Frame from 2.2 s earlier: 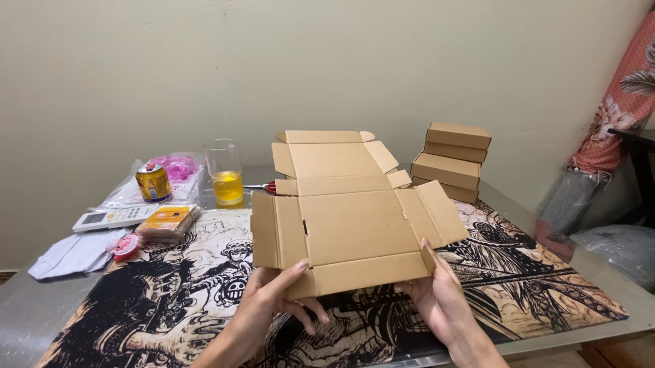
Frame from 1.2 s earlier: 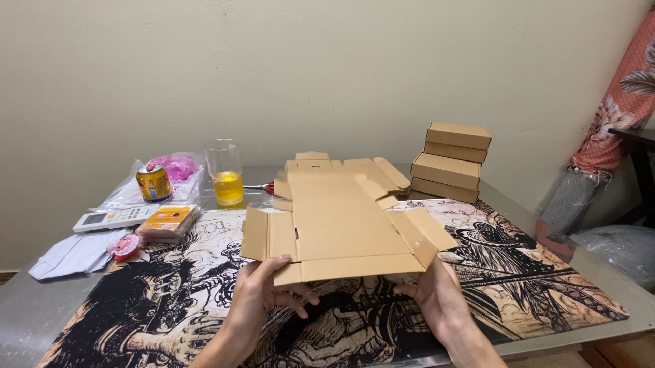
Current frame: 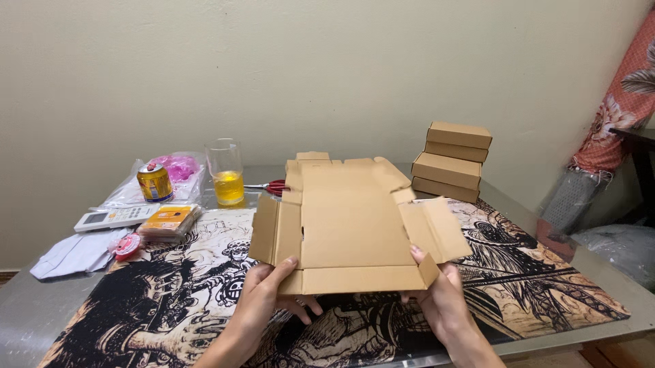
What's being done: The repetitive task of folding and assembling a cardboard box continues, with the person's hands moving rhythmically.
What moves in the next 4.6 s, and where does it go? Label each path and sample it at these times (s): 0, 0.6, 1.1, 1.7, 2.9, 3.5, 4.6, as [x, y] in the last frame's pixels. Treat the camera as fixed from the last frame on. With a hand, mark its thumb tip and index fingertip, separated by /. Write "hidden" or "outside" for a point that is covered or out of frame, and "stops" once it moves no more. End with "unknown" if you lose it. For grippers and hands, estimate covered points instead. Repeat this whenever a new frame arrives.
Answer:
unfolded cardboard box blank: [350, 211] [351, 206] [352, 205] [344, 229] [356, 195] [365, 178] [370, 175]
left hand: [296, 259]/[314, 278] [297, 258]/[314, 273] [296, 258]/[314, 271] [296, 268]/[302, 282] [299, 258]/[316, 267] [303, 259]/[315, 263] [303, 257]/[318, 257]
right hand: [413, 252]/[406, 249] [412, 252]/[404, 256] [410, 252]/[402, 256] [404, 259]/[401, 266] [411, 247]/[401, 245] [418, 244]/[406, 248] [425, 243]/[416, 241]

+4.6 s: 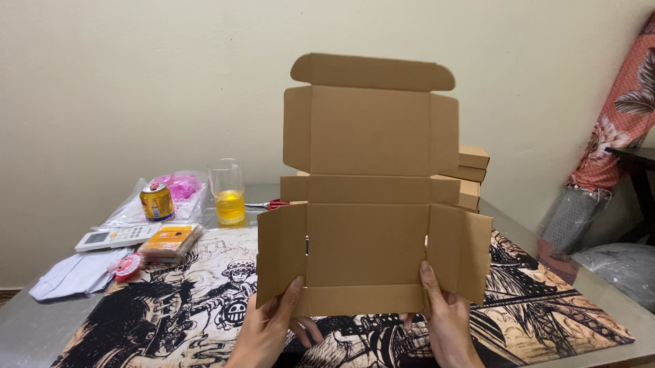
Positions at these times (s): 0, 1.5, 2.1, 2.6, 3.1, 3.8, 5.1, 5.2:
unfolded cardboard box blank: [368, 199] [367, 198] [333, 222] [324, 216] [325, 212] [338, 216] [336, 227] [336, 226]
left hand: [302, 282]/[316, 282] [301, 282]/[317, 288] [284, 274]/[301, 291] [280, 271]/[295, 289] [282, 270]/[300, 291] [287, 274]/[309, 287] [318, 298]/[321, 278] [319, 301]/[319, 282]
right hand: [424, 267]/[415, 264] [424, 268]/[410, 273] [413, 274]/[409, 257] [420, 267]/[422, 254] [427, 264]/[408, 277] [424, 265]/[396, 269] [406, 272]/[393, 287] [406, 272]/[394, 290]

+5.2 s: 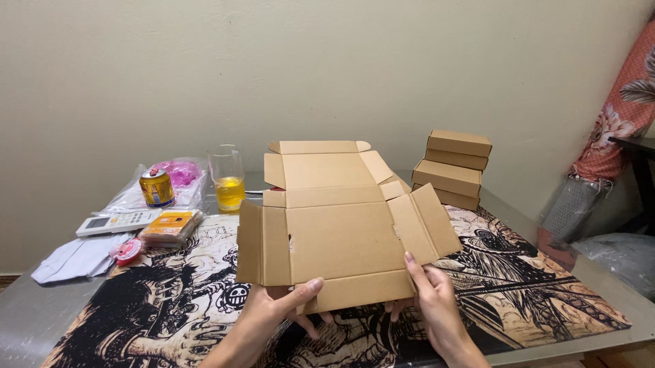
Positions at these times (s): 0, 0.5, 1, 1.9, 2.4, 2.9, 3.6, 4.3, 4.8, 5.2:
unfolded cardboard box blank: [338, 212] [339, 213] [349, 220] [350, 214] [351, 219] [340, 221] [335, 222] [340, 224] stops
left hand: [320, 284]/[320, 266] [321, 284]/[314, 259] [322, 279]/[321, 261] [307, 270]/[309, 262] [266, 255]/[312, 242] [290, 264]/[299, 247] [282, 257]/[289, 252] [303, 265]/[296, 259] [297, 261]/[293, 259] [302, 266]/[295, 261]
right hand: [406, 257]/[394, 275] [468, 245]/[421, 235] [411, 261]/[409, 246] [411, 255]/[414, 230] [437, 250]/[431, 244] [382, 277]/[397, 240] [386, 273]/[392, 240] [406, 261]/[403, 245] [400, 263]/[400, 244] [398, 264]/[400, 243]

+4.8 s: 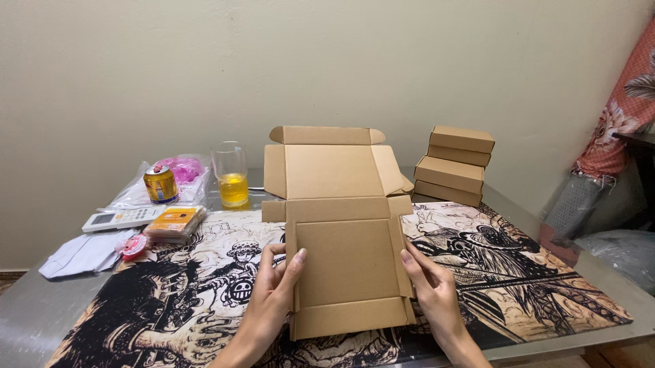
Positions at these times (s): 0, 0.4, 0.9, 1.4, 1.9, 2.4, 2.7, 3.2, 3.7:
unfolded cardboard box blank: [342, 223] [342, 222] [342, 226] [342, 227] [344, 230] [344, 234] [344, 235] [354, 241] [357, 251]
left hand: [300, 256]/[296, 254] [305, 260]/[299, 256] [319, 274]/[308, 260] [299, 261]/[304, 248] [296, 258]/[286, 237] [302, 262]/[310, 249] [299, 259]/[305, 253] [307, 263]/[312, 260] [314, 271]/[318, 262]
right hand: [402, 257]/[402, 239] [400, 258]/[402, 238] [389, 264]/[389, 243] [386, 267]/[396, 237] [398, 260]/[407, 234] [417, 252]/[417, 247] [432, 246]/[423, 239] [439, 237]/[421, 235] [430, 239]/[405, 237]

